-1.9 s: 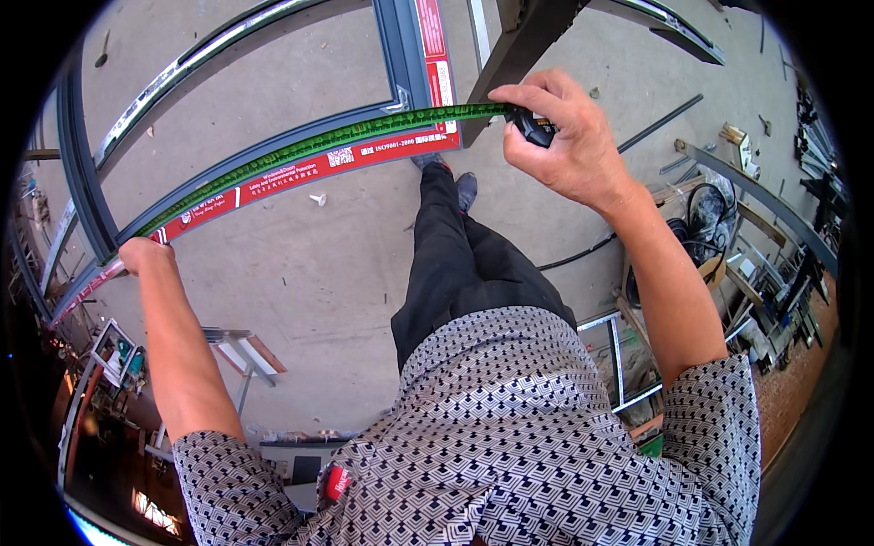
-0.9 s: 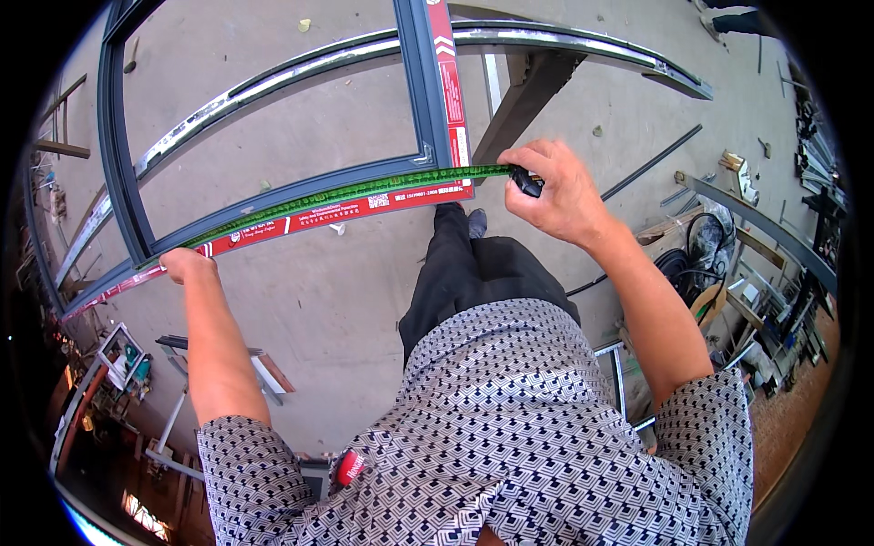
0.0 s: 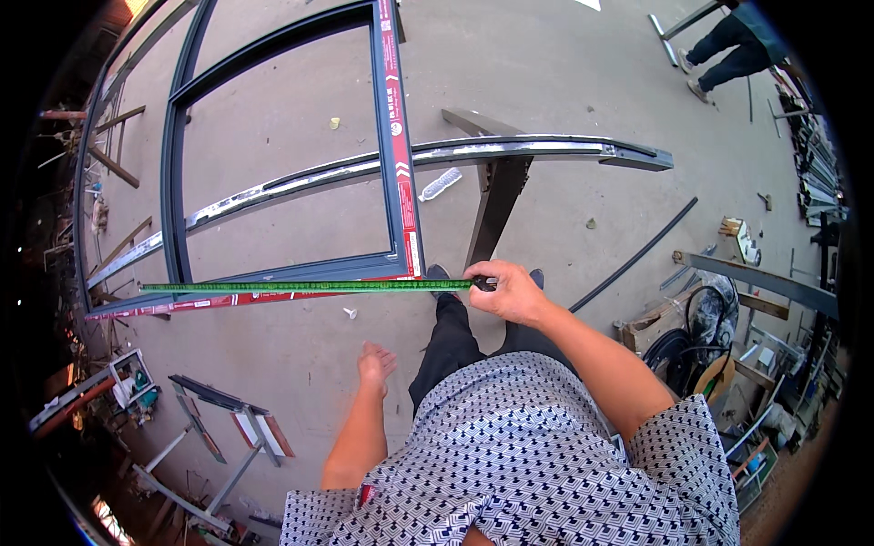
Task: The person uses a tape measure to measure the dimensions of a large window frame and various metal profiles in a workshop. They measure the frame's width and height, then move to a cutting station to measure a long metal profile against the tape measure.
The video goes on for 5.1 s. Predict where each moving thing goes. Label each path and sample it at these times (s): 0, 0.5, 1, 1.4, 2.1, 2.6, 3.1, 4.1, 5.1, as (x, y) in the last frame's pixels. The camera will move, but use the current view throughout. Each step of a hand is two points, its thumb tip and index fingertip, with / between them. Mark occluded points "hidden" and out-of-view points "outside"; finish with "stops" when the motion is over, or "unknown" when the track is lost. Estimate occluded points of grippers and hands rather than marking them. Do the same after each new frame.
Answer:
black tape measure with green blade: (483, 283) (507, 268) (543, 281) (464, 272) (386, 272) (380, 273) stops
left hand: (364, 341)/(379, 346) (364, 317)/(373, 321) (397, 297)/(403, 303) (343, 319)/(353, 325) (309, 336)/(319, 338) (301, 333)/(311, 335) (296, 326)/(306, 330) (304, 321)/(313, 326) (312, 320)/(318, 323)
right hand: (476, 294)/(472, 281) (495, 279)/(490, 269) (529, 286)/(528, 273) (454, 279)/(452, 262) (378, 278)/(376, 263) (371, 280)/(369, 263) stops

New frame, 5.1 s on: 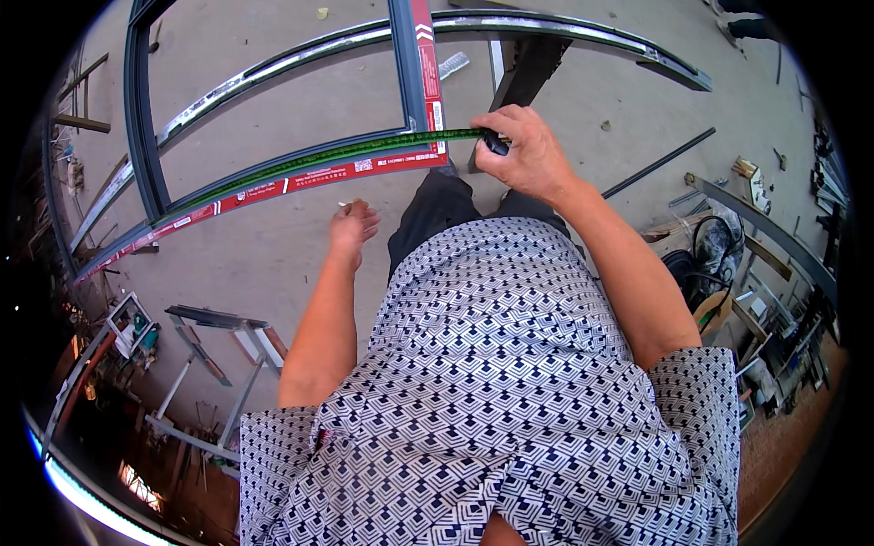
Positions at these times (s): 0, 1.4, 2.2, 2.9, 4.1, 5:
black tape measure with green blade: (494, 142) (482, 153) (607, 186) (582, 260) (669, 33) hidden
left hand: (364, 200)/(366, 205) (345, 205)/(349, 208) (398, 114)/(396, 124) (541, 79)/(526, 85) (464, 12)/(462, 17) outside
right hand: (487, 147)/(481, 125) (475, 160)/(473, 141) (599, 178)/(599, 170) (585, 249)/(585, 247) (659, 19)/(656, 19) unknown

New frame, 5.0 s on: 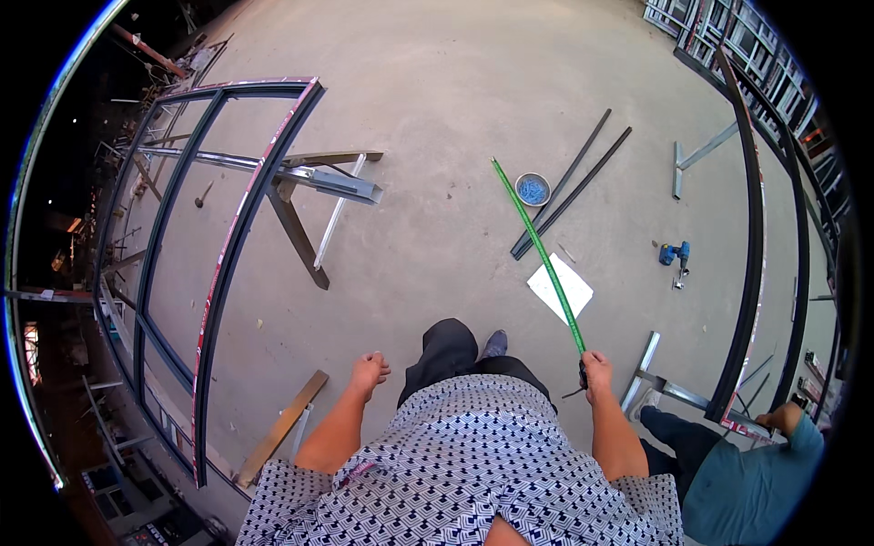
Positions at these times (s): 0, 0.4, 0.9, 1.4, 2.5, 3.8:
black tape measure with green blade: (584, 371) (600, 253) (599, 171) (529, 44) outside outside
left hand: (383, 355)/(386, 363) (459, 229)/(456, 237) (422, 78)/(421, 88) (405, 124)/(411, 130) (334, 12)/(337, 16) (283, 1)/(283, 4)
right hand: (583, 356)/(582, 356) (597, 237)/(597, 237) (590, 168)/(592, 172) (517, 39)/(519, 41) outside outside

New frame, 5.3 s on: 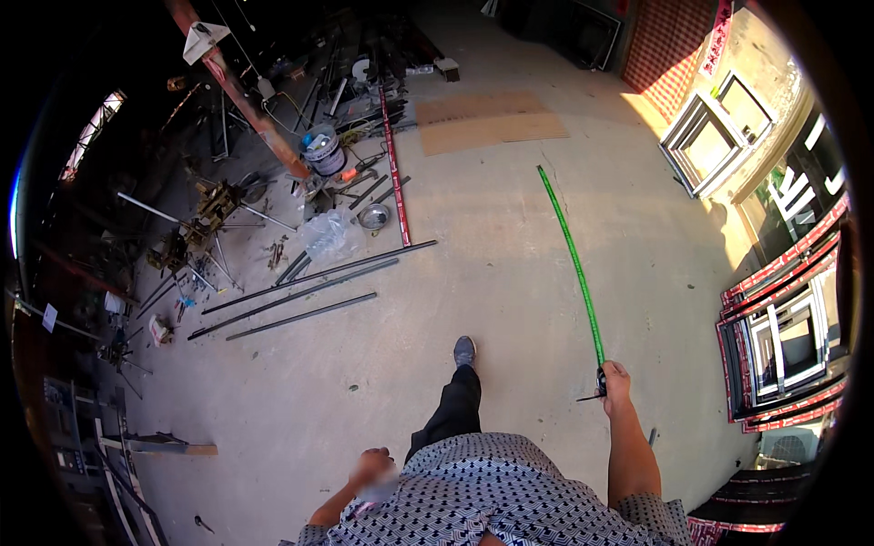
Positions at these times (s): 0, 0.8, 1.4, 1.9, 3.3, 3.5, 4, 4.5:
black tape measure with green blade: (602, 381) (588, 265) (544, 107) (536, 93) (458, 32) (447, 29) (428, 30) (418, 29)
left hand: (392, 462)/(387, 458) (434, 194)/(435, 202) (432, 161)/(432, 168) (421, 71)/(422, 78) (394, 49)/(397, 50) (406, 50)/(407, 52) (398, 45)/(401, 49) (407, 43)/(407, 48)
right hand: (604, 367)/(604, 366) (586, 251)/(586, 256) (541, 101)/(541, 104) (534, 90)/(534, 91) (456, 31)/(457, 32) (443, 28)/(445, 29) (425, 28)/(426, 30) (415, 28)/(415, 30)

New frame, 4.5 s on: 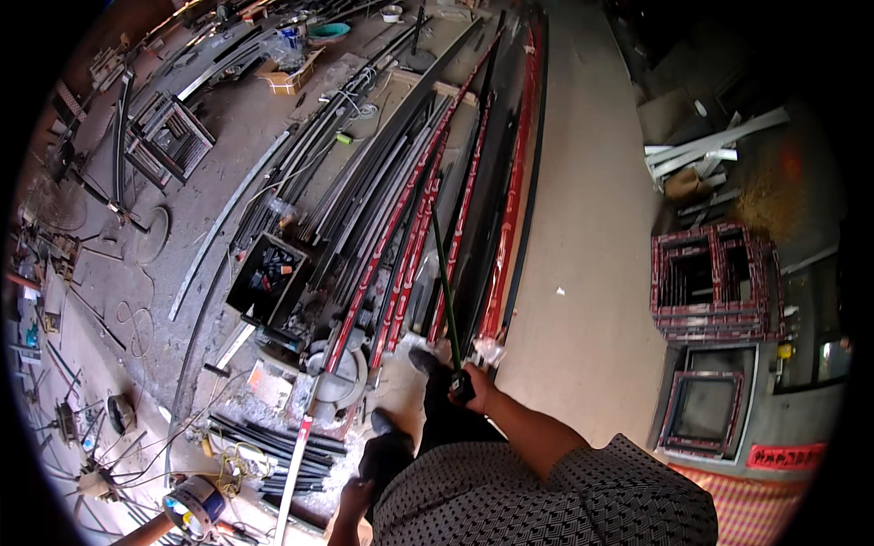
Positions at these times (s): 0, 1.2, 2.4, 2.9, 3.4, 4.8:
black tape measure with green blade: (460, 386) (408, 351) (391, 374) (381, 387) (381, 386) (380, 380)
long dark metal profile with red film: (402, 259) (402, 259) (402, 259) (402, 259) (402, 259) (393, 289)
left hand: (373, 481)/(365, 485) (404, 403)/(406, 407) (378, 422)/(368, 418) (346, 441)/(350, 446) stops
right hand: (462, 362)/(455, 373) (406, 335)/(403, 341) (388, 364)/(387, 365) (380, 374)/(378, 377) (379, 375)/(379, 379) (372, 365)/(374, 368)

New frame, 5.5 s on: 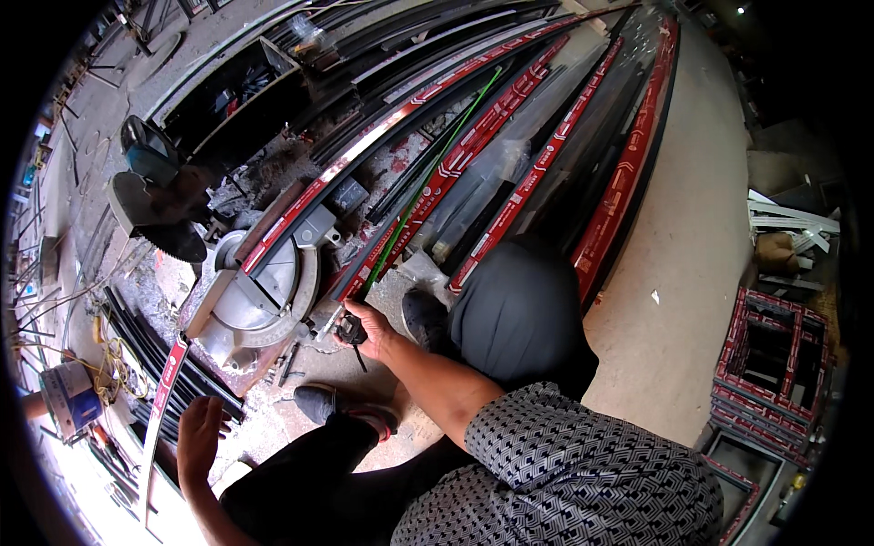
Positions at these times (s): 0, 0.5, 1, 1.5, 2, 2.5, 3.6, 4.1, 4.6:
black tape measure with green blade: (351, 329) (375, 337) (397, 345) (405, 350) (404, 349) (387, 348) (366, 276) (364, 297) (365, 304)
long dark metal profile with red film: (434, 188) (442, 208) (443, 230) (463, 208) (467, 206) (442, 220) (305, 281) (302, 261) (282, 265)
left hand: (216, 400)/(224, 412) (281, 371)/(275, 365) (364, 316)/(369, 316) (384, 309)/(389, 315) (336, 309)/(346, 309) (247, 346)/(259, 347) (181, 441)/(194, 447) (193, 415)/(201, 416) (184, 411)/(192, 410)
right hand: (346, 298)/(344, 303) (369, 305)/(367, 313) (388, 313)/(381, 318) (394, 320)/(388, 322) (388, 324)/(388, 325) (364, 336)/(365, 337) (359, 308)/(361, 283) (357, 320)/(367, 300) (359, 326)/(367, 303)

